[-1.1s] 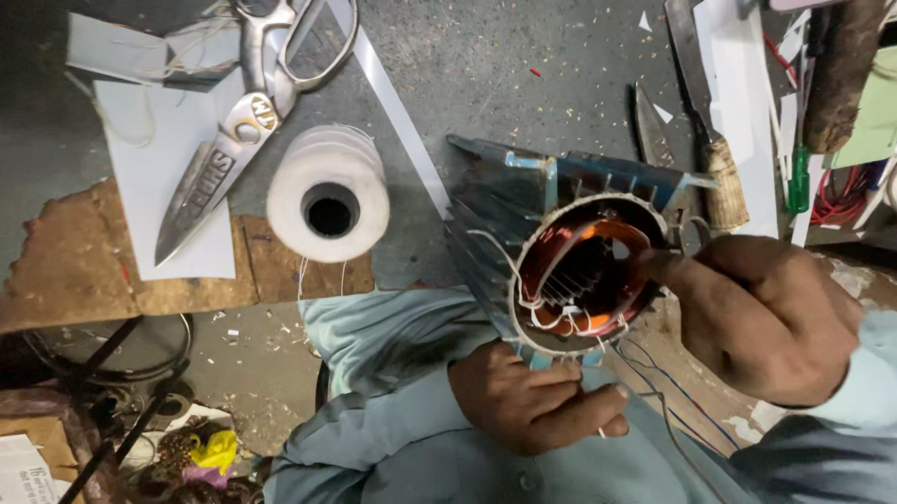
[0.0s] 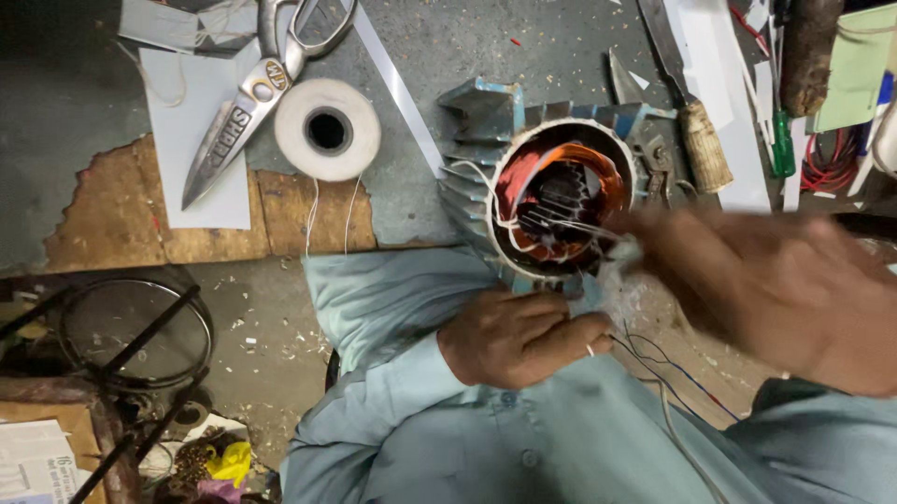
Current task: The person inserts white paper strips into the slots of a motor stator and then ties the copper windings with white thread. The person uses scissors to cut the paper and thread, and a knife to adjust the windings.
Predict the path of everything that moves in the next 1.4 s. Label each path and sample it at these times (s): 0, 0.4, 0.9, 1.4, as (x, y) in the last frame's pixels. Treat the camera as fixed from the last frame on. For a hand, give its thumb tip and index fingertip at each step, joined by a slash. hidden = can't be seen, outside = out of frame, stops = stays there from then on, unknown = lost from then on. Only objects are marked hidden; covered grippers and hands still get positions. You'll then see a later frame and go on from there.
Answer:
white lacing thread: (586, 329) (565, 278) (602, 307) (589, 176)
left hand: (595, 349)/(594, 321) (588, 316)/(589, 306) (618, 327)/(622, 309) (661, 144)/(688, 79)
right hand: (672, 287)/(617, 242) (616, 234)/(626, 196) (849, 280)/(869, 285) (593, 195)/(606, 194)

